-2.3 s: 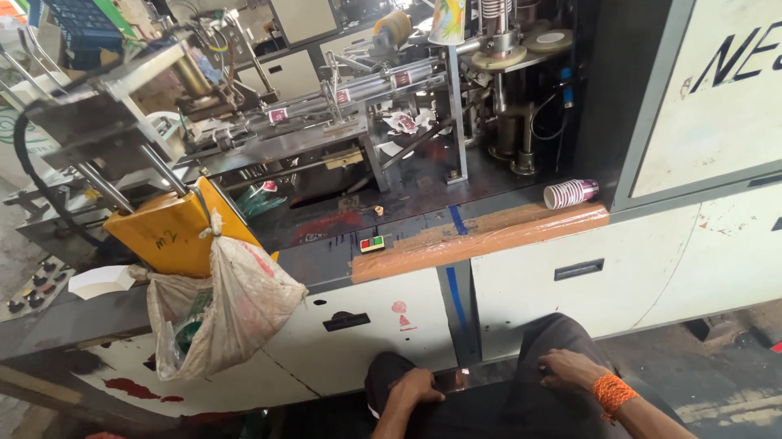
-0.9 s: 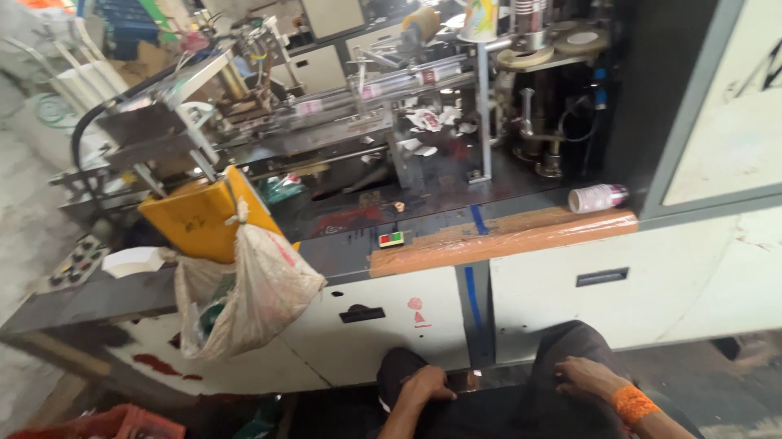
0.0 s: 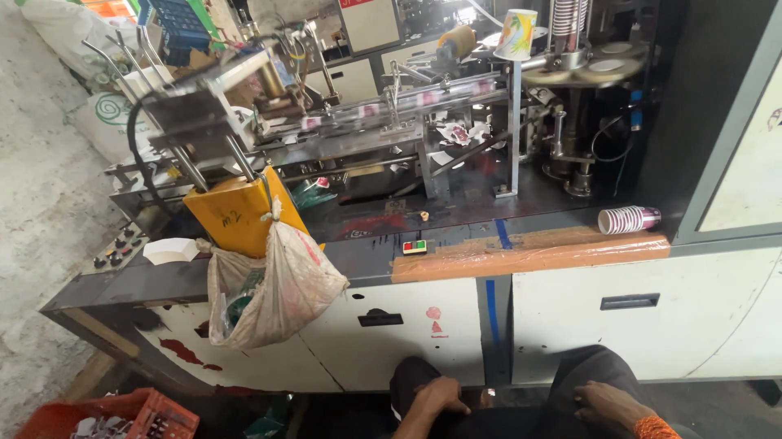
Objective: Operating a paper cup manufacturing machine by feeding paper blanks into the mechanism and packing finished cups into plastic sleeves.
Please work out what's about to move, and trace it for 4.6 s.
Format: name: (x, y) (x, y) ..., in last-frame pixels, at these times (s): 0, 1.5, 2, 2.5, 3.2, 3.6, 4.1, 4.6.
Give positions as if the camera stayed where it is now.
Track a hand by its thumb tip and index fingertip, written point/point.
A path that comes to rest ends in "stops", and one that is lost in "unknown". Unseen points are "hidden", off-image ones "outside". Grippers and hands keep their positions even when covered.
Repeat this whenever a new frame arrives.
long stack of paper cups: (568, 22) outside outside outside (516, 222) (544, 224) (558, 217) (564, 215)
small stack of maroon-printed paper cups: (628, 219) (628, 219) (628, 219) (628, 219) (628, 219) (648, 211) (641, 204) hidden
right hand: (577, 415)/(575, 397) outside outside outside (566, 222)/(556, 179) (600, 230)/(572, 191) (592, 218)/(585, 185) (535, 224)/(526, 197)

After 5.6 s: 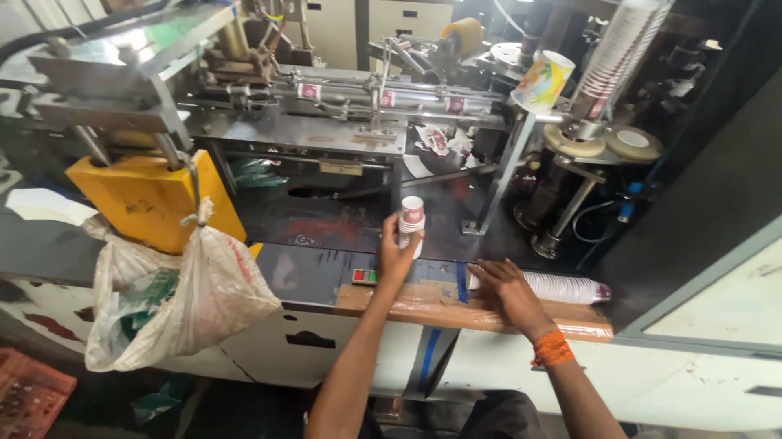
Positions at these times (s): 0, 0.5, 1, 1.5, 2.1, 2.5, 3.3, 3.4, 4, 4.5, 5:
clear plastic sleeve with green print: hidden hidden (163, 292) (156, 296) (211, 329) (241, 305) (450, 368) (458, 368) (454, 393) (455, 388) (450, 385)
left hand: (422, 231)/(404, 210) (288, 285)/(276, 269) (165, 302)/(157, 309) (134, 281)/(125, 293) (221, 327)/(224, 321) (180, 306)/(186, 279) (296, 306)/(294, 300) (404, 334)/(397, 310) (459, 351)/(457, 352) (465, 346)/(452, 351) (462, 358)/(465, 341)
right hand: (477, 296)/(469, 265) (495, 304)/(501, 286) (504, 322)/(508, 314) (452, 327)/(449, 310) (235, 323)/(227, 303) (306, 304)/(303, 307) (514, 361)/(511, 352) (494, 358)/(491, 348) (469, 357)/(467, 344) (466, 369)/(460, 370) (468, 364)/(465, 348)

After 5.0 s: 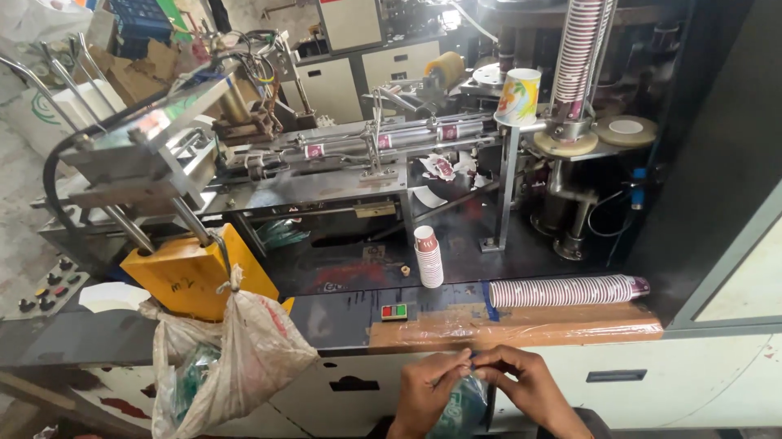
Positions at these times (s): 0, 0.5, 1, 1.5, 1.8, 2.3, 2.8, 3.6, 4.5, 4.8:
long stack of paper cups: (568, 291) (568, 291) (568, 291) (568, 291) (568, 291) (568, 291) (552, 291) (527, 332) (501, 387) (499, 419)
clear plastic sleeve with green print: (462, 400) (467, 411) (473, 424) (436, 416) (460, 389) (474, 391) (484, 388) (495, 400) (482, 402) (489, 404)
left hand: (466, 370)/(466, 353) (467, 365)/(457, 365) (475, 405)/(474, 401) (437, 357)/(441, 356) (458, 367)/(447, 356) (466, 347)/(478, 338) (489, 313)/(507, 314) (494, 396)/(491, 360) (489, 412)/(488, 367) (496, 409)/(499, 360)
right hand: (480, 377)/(474, 361) (478, 401)/(479, 408) (490, 401)/(482, 385) outside/(464, 438) (486, 386)/(490, 378) (539, 383)/(504, 356) (593, 309)/(578, 275) (498, 388)/(510, 344) (509, 406)/(502, 371) (491, 433)/(483, 404)

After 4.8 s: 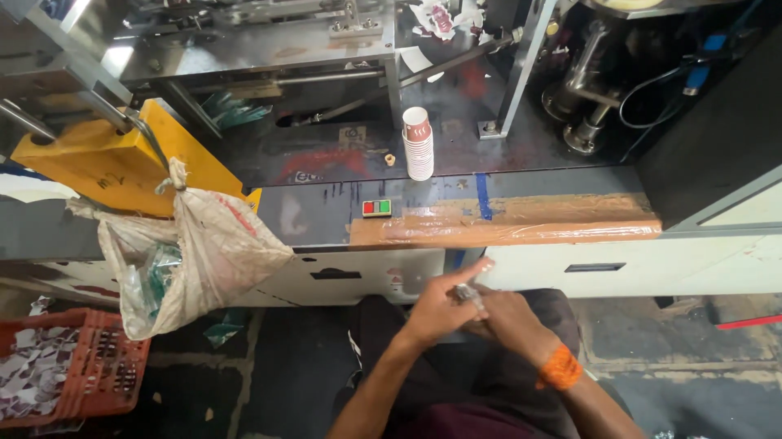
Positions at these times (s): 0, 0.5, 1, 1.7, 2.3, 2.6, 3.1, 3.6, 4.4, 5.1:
long stack of paper cups: (477, 311) (495, 291) (476, 311) (483, 320) (453, 311) (448, 272) (483, 304) (501, 324) hidden hidden
short stack of paper cups: (418, 144) (418, 144) (418, 144) (418, 144) (418, 144) (418, 144) (418, 144) (418, 144) (426, 151) (445, 156)
clear plastic sleeve with green print: (468, 299) (503, 281) (498, 255) (484, 292) (448, 299) (448, 267) (485, 291) (501, 315) hidden hidden
left hand: (475, 305)/(484, 258) (502, 307)/(499, 285) (470, 273)/(484, 277) (492, 303)/(486, 267) (429, 268)/(431, 272) (438, 265)/(442, 261) (474, 274)/(481, 261) (497, 269)/(495, 266) (435, 172)/(411, 141) (441, 177)/(428, 140)
right hand: (467, 322)/(461, 297) (491, 276)/(500, 271) (520, 265)/(556, 199) (489, 244)/(486, 233) (458, 284)/(446, 272) (452, 291)/(450, 277) (493, 260)/(493, 245) (506, 295)/(513, 285) unknown

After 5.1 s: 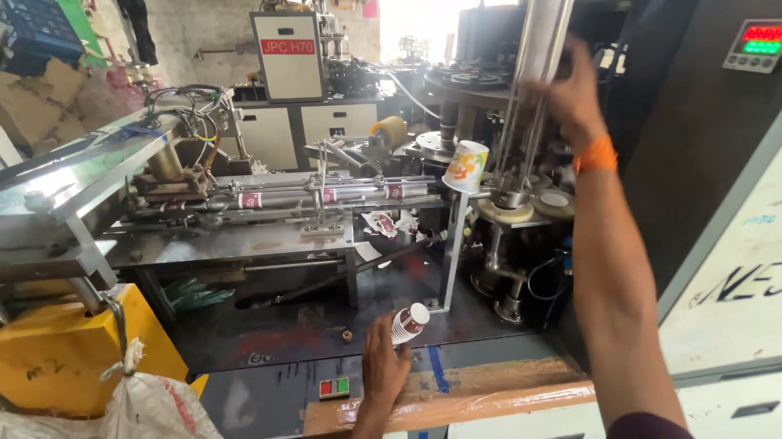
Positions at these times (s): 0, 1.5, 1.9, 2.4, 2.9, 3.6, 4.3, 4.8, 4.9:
short stack of paper cups: (406, 326) (410, 363) (411, 350) (417, 366) (424, 358) (422, 358) (389, 323) stops
long stack of paper cups: (540, 49) (519, 368) (528, 371) (535, 365) (527, 357) (534, 358) (492, 368) stops
left hand: (404, 345)/(392, 312) (425, 390)/(405, 345) (416, 374)/(418, 335) (440, 383)/(447, 342) (437, 376)/(432, 342) (444, 379)/(442, 344) (404, 333)/(378, 311) (167, 427)/(165, 420) outside
right hand: (524, 83)/(552, 39) (545, 381)/(527, 347) (520, 387)/(508, 348) (523, 376)/(520, 339) (527, 375)/(516, 336) (460, 383)/(453, 346) (471, 398)/(465, 379) (466, 384)/(463, 379) (465, 392)/(463, 385)

